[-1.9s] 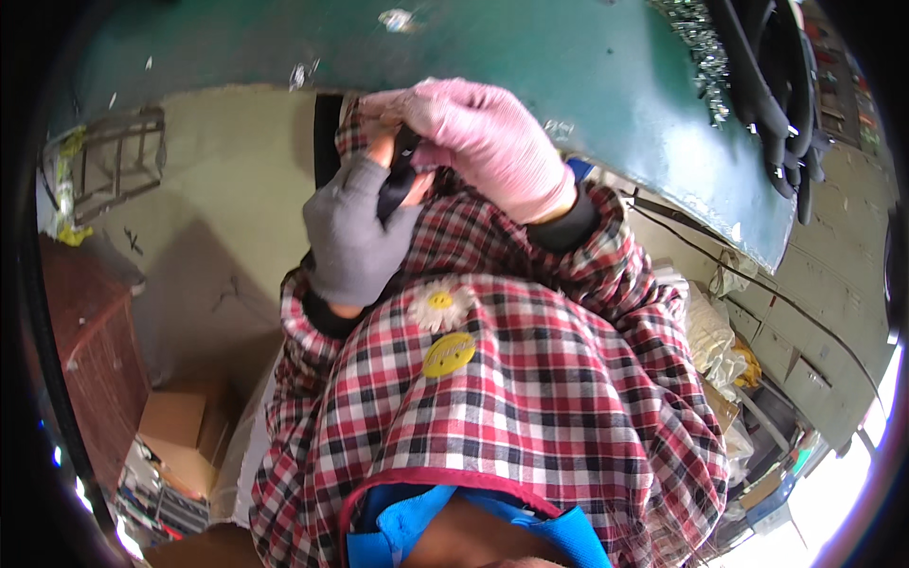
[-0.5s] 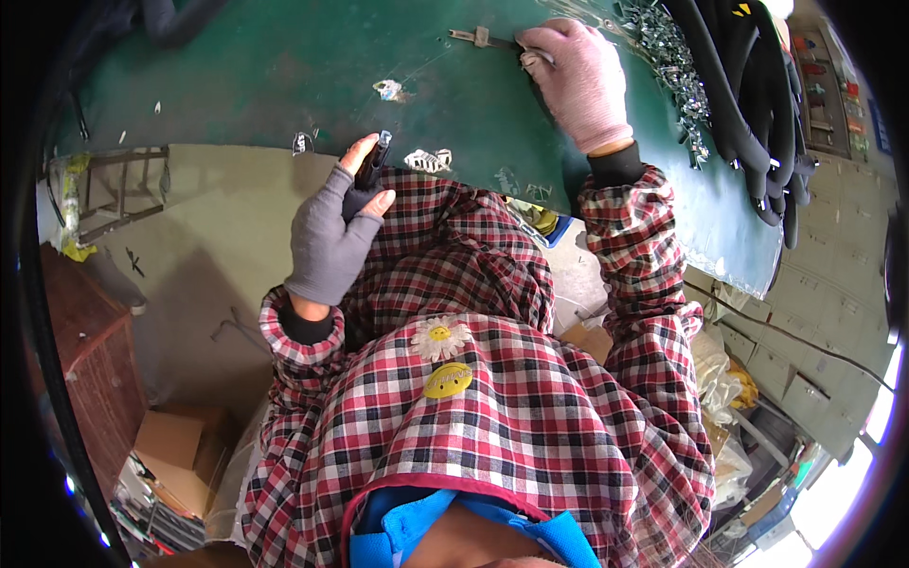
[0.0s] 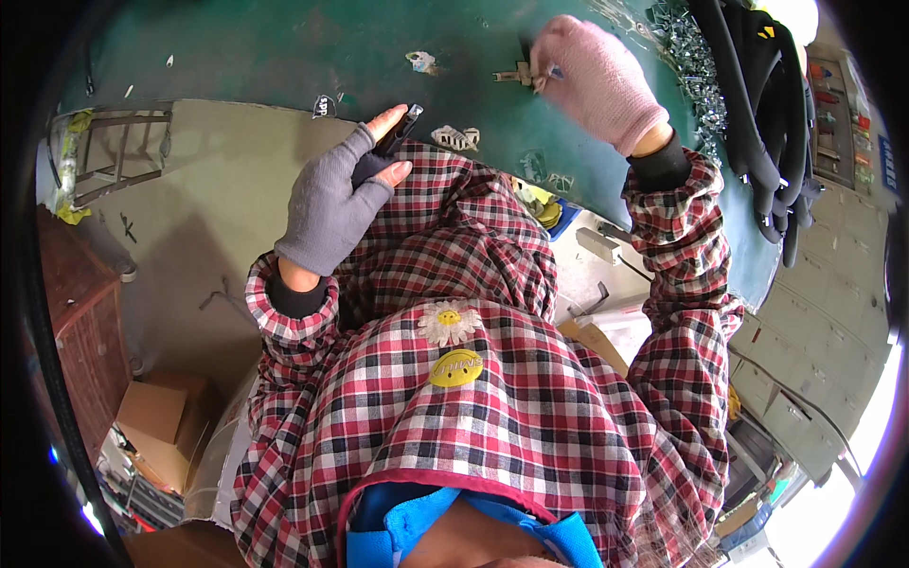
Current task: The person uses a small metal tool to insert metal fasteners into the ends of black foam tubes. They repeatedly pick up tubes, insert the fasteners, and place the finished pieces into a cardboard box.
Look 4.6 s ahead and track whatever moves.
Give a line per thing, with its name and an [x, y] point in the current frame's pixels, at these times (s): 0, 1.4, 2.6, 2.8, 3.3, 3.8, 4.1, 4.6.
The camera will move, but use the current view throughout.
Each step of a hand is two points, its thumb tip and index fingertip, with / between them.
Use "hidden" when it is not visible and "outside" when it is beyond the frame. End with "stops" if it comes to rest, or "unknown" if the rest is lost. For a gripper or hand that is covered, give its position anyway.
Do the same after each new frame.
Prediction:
black foam tube: [376, 160] [383, 170] [389, 186] [387, 187] [380, 176] [281, 244] [191, 336] [796, 56]
small metal tool with black handle: [528, 74] [457, 107] [447, 129] [439, 134] [423, 133] [545, 56] [554, 50] [554, 50]
small metal fastener clip: [415, 111] [428, 120] [430, 140] [428, 142] hidden hidden hidden hidden
left hand: [404, 167]/[401, 108] [412, 180]/[410, 115] [411, 187]/[422, 124] [408, 186]/[420, 125] [396, 176]/[410, 121] [280, 263]/[265, 182] unknown
right hand: [548, 73]/[541, 61] [465, 99]/[469, 92] [454, 122]/[484, 106] [448, 124]/[477, 109] [430, 124]/[453, 113] [546, 67]/[557, 58] [351, 297]/[310, 226] [778, 128]/[804, 122]

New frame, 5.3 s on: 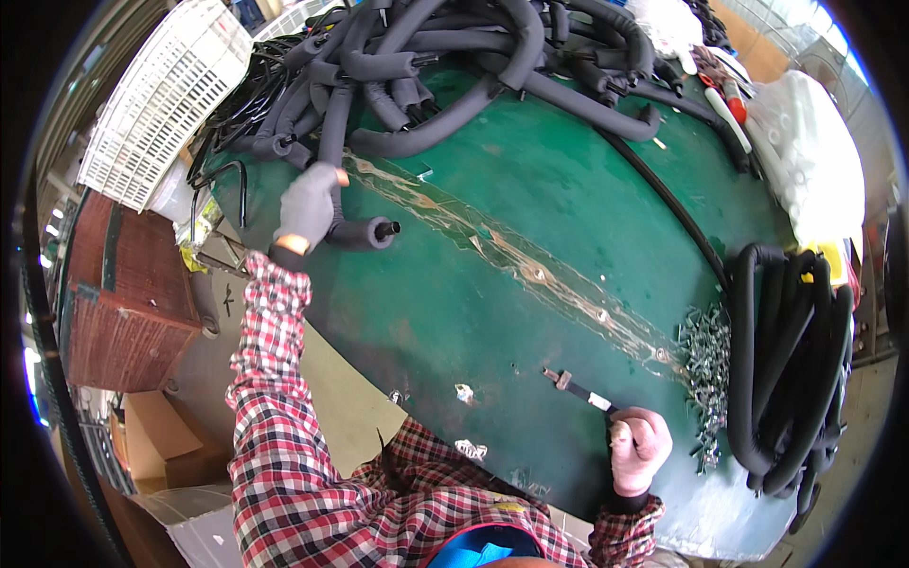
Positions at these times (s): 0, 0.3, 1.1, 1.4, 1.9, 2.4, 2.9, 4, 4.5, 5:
black foam tube: [331, 159] [329, 205] [242, 493] [393, 452] [434, 501] [440, 455] [416, 445] [385, 462] [413, 474] [421, 481]
small metal fastener clip: hidden hidden hidden hidden hidden hidden [713, 453] [417, 445] hidden hidden
left hand: [326, 189]/[342, 180] [366, 259]/[366, 227] [210, 503]/[200, 453] [392, 469]/[398, 445] [451, 481]/[457, 466] [435, 471]/[434, 446] [416, 459]/[417, 433] [414, 457]/[408, 437] [432, 464]/[419, 440] [440, 471]/[429, 441]
right hand: [615, 421]/[621, 427] [629, 408]/[629, 411] [740, 427]/[742, 408] [656, 489]/[625, 462] [527, 459]/[446, 454] [496, 523]/[448, 479] [711, 460]/[719, 454] [427, 458]/[427, 448] [441, 455]/[420, 441] [447, 448]/[440, 442]

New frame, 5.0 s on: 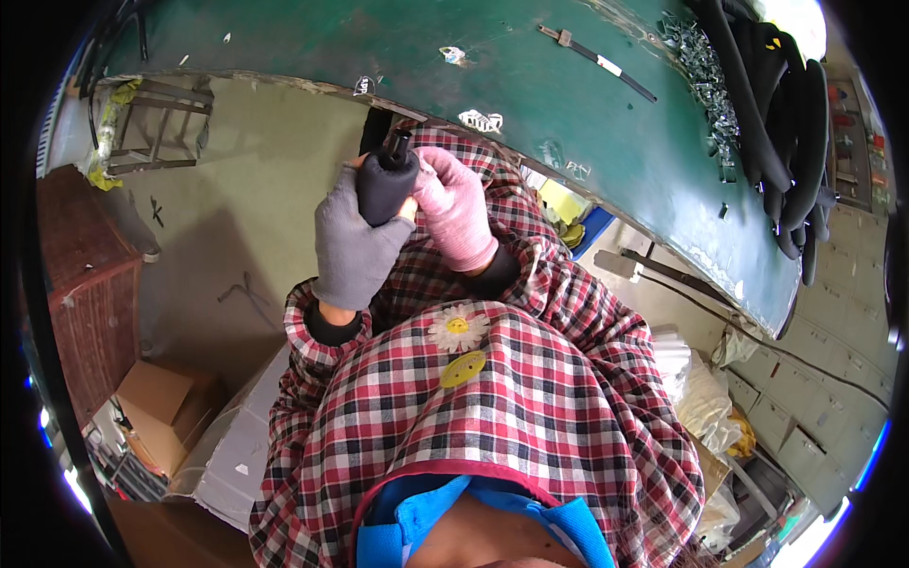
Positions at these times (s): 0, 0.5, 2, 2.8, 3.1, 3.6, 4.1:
small metal tool with black handle: [601, 61] [601, 61] [601, 61] [601, 61] [601, 61] [576, 93] [505, 110]
black foam tube: [385, 185] [391, 179] [417, 184] [434, 190] [424, 158] [413, 159] [415, 167]
left hand: [408, 201]/[385, 162] [413, 189]/[391, 161] [443, 195]/[410, 146] [454, 191]/[425, 138] [448, 170]/[422, 112] [432, 169]/[412, 125] [427, 177]/[416, 128]
right hand: [410, 165]/[399, 168] [418, 164]/[383, 162] [476, 109]/[431, 126] [473, 128]/[431, 132] [541, 93]/[474, 64] [591, 97]/[592, 86] [523, 118]/[516, 112]

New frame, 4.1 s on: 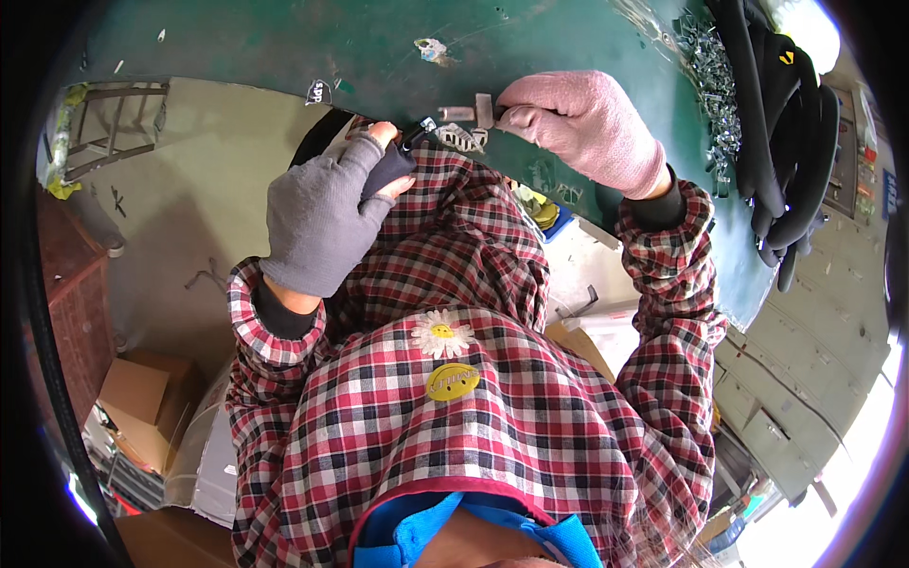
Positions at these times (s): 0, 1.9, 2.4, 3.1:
small metal tool with black handle: [494, 112] [452, 143] [539, 78] [586, 47]
black foam tube: [386, 169] [401, 187] [334, 180] [382, 243]
small metal fastener clip: [428, 125] [429, 156] [425, 120] [418, 65]
left hand: [400, 180]/[388, 125] [397, 193]/[403, 143] [344, 191]/[340, 138] [190, 207]/[179, 185]
right hand: [512, 121]/[504, 110] [470, 145]/[494, 132] [524, 87]/[533, 90] [390, 241]/[354, 210]

